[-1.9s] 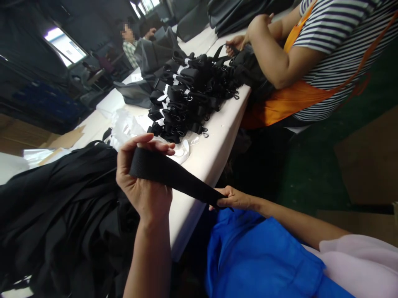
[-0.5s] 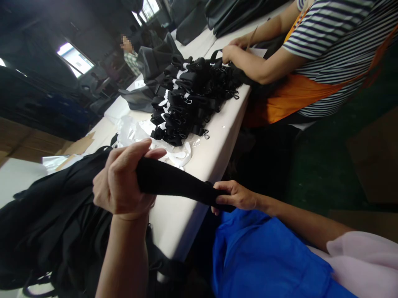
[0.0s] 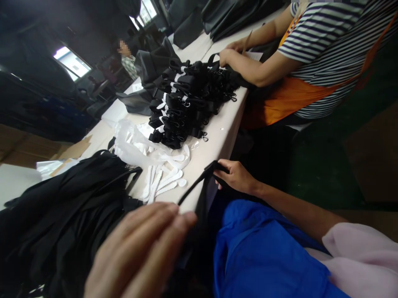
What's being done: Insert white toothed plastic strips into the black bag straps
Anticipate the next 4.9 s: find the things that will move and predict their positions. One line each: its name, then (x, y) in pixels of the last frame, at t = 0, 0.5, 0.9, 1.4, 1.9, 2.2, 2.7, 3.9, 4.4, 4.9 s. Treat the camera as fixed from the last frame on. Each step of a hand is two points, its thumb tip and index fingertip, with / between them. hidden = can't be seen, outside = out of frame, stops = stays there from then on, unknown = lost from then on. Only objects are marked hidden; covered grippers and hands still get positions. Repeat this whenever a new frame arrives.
black bag strap: (202, 186) (214, 179) (204, 174) (204, 169) (200, 173) (210, 185) (208, 169) (114, 182) (133, 178) (130, 179)
white toothed plastic strip: hidden hidden hidden hidden hidden hidden hidden (147, 150) (136, 165) (134, 174)
left hand: (165, 199)/(158, 189) (210, 191)/(209, 178) (210, 189)/(207, 183) (204, 181)/(201, 179) (201, 179)/(191, 183) (221, 190)/(209, 183) (213, 181)/(208, 167) (113, 183)/(116, 179) (126, 177)/(134, 173) (129, 178)/(133, 175)
right hand: (212, 172)/(214, 174) (211, 165)/(205, 160) (198, 159)/(192, 162) (205, 158)/(197, 160) (205, 174)/(193, 167) (200, 167)/(199, 163) (203, 144)/(202, 152) (145, 155)/(154, 153) (126, 173)/(132, 172) (133, 176)/(134, 174)

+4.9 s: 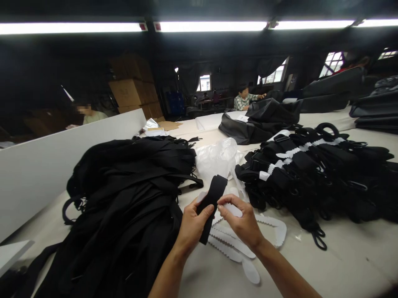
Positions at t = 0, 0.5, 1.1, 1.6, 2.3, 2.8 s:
black bag strap: (211, 204) (207, 203) (220, 217) (215, 234) (221, 233) (216, 238)
white toothed plastic strip: (219, 204) (217, 206) (221, 206) (216, 214) (219, 206) (213, 206)
left hand: (214, 203)/(212, 199) (209, 206)/(208, 191) (226, 218)/(222, 208) (211, 206)/(215, 207) (214, 209)/(218, 207) (213, 204)/(211, 211)
right hand: (219, 206)/(219, 202) (221, 207)/(213, 204) (220, 203)/(220, 205) (213, 208)/(215, 211) (221, 209)/(218, 204) (218, 209)/(218, 208)

